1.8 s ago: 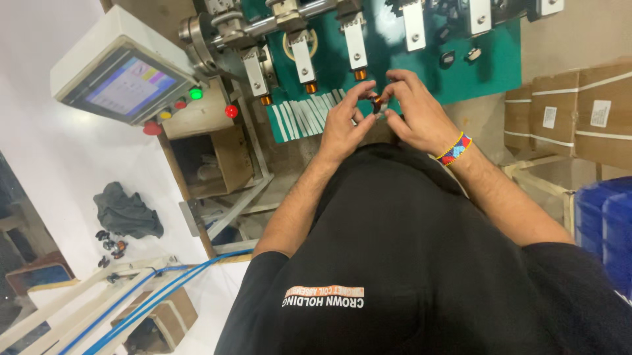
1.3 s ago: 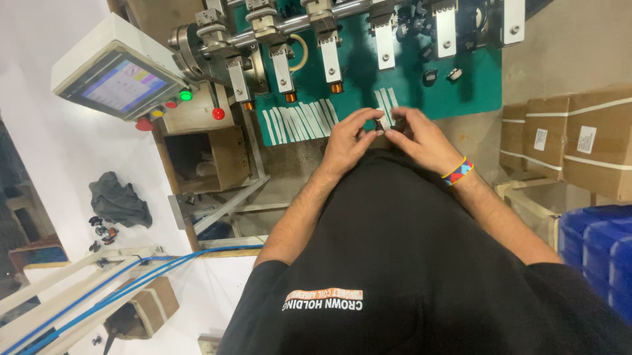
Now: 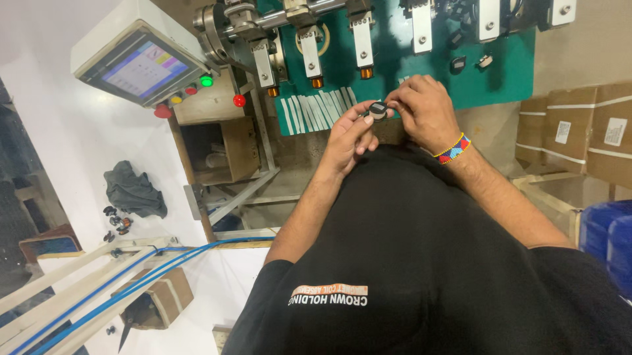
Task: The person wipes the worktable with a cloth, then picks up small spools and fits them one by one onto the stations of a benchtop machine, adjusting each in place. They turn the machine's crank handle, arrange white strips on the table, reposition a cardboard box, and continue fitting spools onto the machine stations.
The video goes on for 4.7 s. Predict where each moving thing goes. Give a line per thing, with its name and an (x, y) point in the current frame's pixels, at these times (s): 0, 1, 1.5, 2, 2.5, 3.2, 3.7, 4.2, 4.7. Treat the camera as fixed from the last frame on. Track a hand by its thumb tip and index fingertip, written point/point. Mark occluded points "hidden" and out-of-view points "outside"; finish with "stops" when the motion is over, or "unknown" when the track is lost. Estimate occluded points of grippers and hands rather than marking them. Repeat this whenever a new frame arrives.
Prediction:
copper-wound spool: (377, 109) (394, 105) (436, 92) (450, 111) (472, 80) (456, 62) stops
copper-wound spool: (366, 73) (366, 73) (366, 73) (366, 73) (366, 73) (365, 74) (362, 135) (394, 97) (428, 96)
white tape strip: (386, 111) (394, 104) (429, 94) (443, 113) hidden hidden hidden hidden hidden
left hand: (368, 118)/(377, 106) (392, 118)/(386, 87) (428, 105)/(420, 78) (443, 116)/(440, 107) (383, 50)/(363, 41) (371, 95)/(370, 96) (371, 143)/(373, 118) (392, 107)/(387, 85) (411, 113)/(409, 92)
right hand: (393, 103)/(393, 100) (403, 107)/(399, 100) (438, 110)/(437, 79) (449, 121)/(449, 95) (464, 86)/(468, 75) (378, 72)/(369, 75) (379, 119)/(384, 140) (409, 110)/(401, 121) (424, 119)/(424, 120)

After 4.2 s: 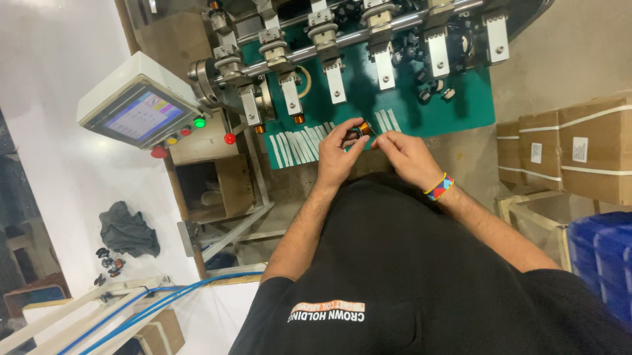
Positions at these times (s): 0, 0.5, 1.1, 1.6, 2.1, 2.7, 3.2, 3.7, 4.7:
copper-wound spool: (363, 129) (388, 129) (353, 148) (334, 145) (366, 142) (379, 134) (370, 144) (356, 151) hidden
white tape strip: (394, 121) (394, 121) (394, 121) (357, 166) (370, 155) (390, 132) (372, 140) (355, 151) hidden
left hand: (368, 139)/(362, 120) (386, 143)/(382, 125) (353, 158)/(346, 142) (341, 154)/(333, 136) (365, 155)/(369, 135) (368, 138)/(377, 128) (367, 158)/(361, 122) (360, 160)/(348, 127) (276, 107)/(275, 103)
right hand: (382, 141)/(378, 150) (397, 148)/(398, 148) (393, 121)/(395, 109) (368, 163)/(365, 154) (374, 149)/(372, 129) (393, 131)/(393, 127) (384, 133)/(382, 127) (360, 147)/(360, 143) (402, 123)/(406, 116)

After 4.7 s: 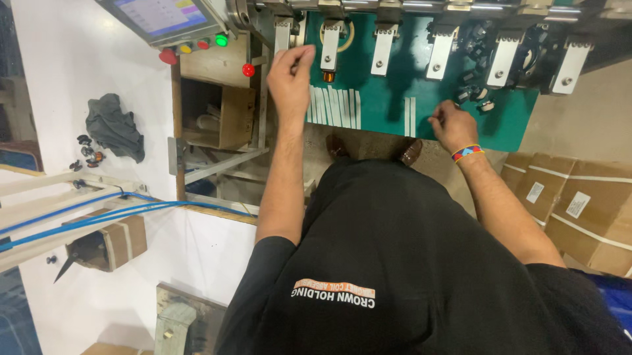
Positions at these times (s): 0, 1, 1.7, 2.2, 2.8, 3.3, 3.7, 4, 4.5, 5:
copper-wound spool: (329, 76) (341, 126) (392, 134) (379, 111) (345, 124) (390, 118) (398, 118) (408, 129) (378, 136) (355, 122)
white tape strip: (413, 116) (413, 116) (413, 116) (413, 116) (400, 115) (387, 142) (406, 126) (414, 133) (382, 136) hidden
left hand: (312, 53)/(312, 49) (339, 142)/(347, 117) (388, 143)/(389, 123) (380, 123)/(376, 103) (350, 133)/(347, 113) (383, 132)/(392, 112) (390, 120)/(398, 107) (391, 123)/(409, 122) (374, 145)/(380, 109) (361, 133)/(355, 106)
right hand: (430, 118)/(438, 114) (359, 112)/(358, 136) (407, 127)/(407, 128) (396, 137)/(392, 137) (401, 121)/(402, 120) (390, 122)/(397, 102) (419, 139)/(421, 135) (417, 125)/(419, 121) (388, 132)/(389, 127) (364, 137)/(360, 117)

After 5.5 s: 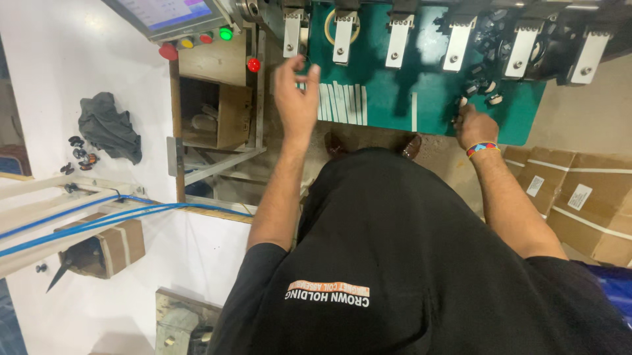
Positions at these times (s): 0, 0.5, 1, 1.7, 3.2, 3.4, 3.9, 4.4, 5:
copper-wound spool: (457, 120) (462, 107) stops
copper-wound spool: (293, 66) (293, 66) (296, 65) (352, 102) (356, 118) (341, 123) (367, 111) (403, 106) (454, 133)
white tape strip: (414, 111) (414, 111) (414, 111) (414, 111) (414, 111) (409, 112) (367, 140) (405, 121) (456, 124)
left hand: (315, 71)/(302, 60) (261, 48)/(262, 45) (316, 101)/(319, 105) (348, 118)/(354, 95) (352, 130)/(348, 110) (344, 134)/(340, 114) (367, 129)/(378, 99) (386, 116)/(392, 97) (413, 129)/(424, 123)
right hand: (455, 116)/(460, 109) (405, 129)/(406, 121) (304, 72)/(301, 84) (365, 88)/(363, 122) (414, 98)/(415, 87) (408, 107)/(408, 105) (376, 120)/(383, 100) (409, 137)/(405, 138) (442, 125)/(442, 112)

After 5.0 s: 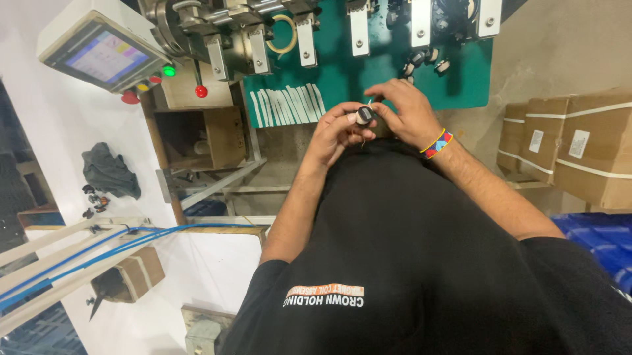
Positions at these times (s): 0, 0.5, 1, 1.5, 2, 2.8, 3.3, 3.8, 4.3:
copper-wound spool: (364, 115) (382, 129) (392, 122) hidden hidden hidden hidden hidden hidden
white tape strip: (368, 106) (390, 126) hidden hidden hidden hidden hidden hidden hidden
left hand: (353, 116)/(364, 108) (384, 140)/(381, 100) (393, 119)/(386, 103) (394, 59)/(400, 25) (416, 38)/(414, 2) (409, 47)/(415, 25) (376, 72)/(382, 39) (361, 54)/(372, 36) (346, 81)/(359, 92)
right hand: (376, 107)/(372, 94) (391, 121)/(389, 119) (396, 127)/(395, 114) (436, 126)/(446, 112) (437, 222)/(441, 218) (433, 214)/(438, 212) (435, 205)/(440, 203) (435, 182)/(439, 175) (393, 79)/(400, 71)

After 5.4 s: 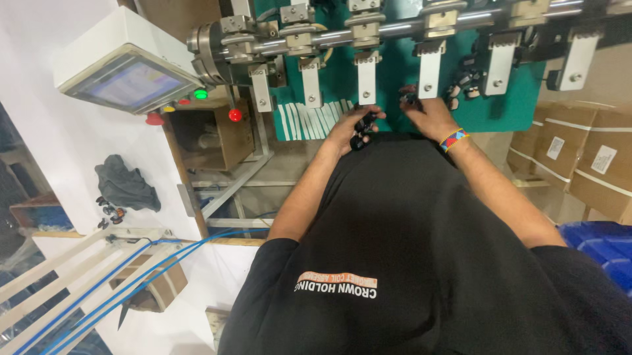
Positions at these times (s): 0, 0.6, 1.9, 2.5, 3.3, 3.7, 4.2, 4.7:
bunch of empty black spools: (361, 132) (450, 135) (442, 152) (405, 137) (368, 150) (363, 140) (361, 145) (342, 154)
empty black spool: (408, 99) (510, 114) (558, 96) stops
empty black spool: hidden hidden (475, 132) (483, 96) (426, 95) (426, 106) stops
empty black spool: hidden hidden hidden hidden hidden (369, 124) (373, 125) (385, 101)
left hand: (367, 102)/(381, 106) (469, 107)/(471, 118) (454, 115)/(465, 140) (422, 120)/(419, 115) (380, 124)/(379, 124) (369, 106)/(374, 120) (366, 113)/(379, 135) (360, 129)/(369, 129)
right hand: (402, 105)/(406, 92) (491, 110)/(489, 107) (459, 116)/(458, 103) (467, 93)/(453, 89) (430, 91)/(425, 91) (385, 135)/(387, 116) (382, 120)/(378, 117) (387, 109)/(386, 101)

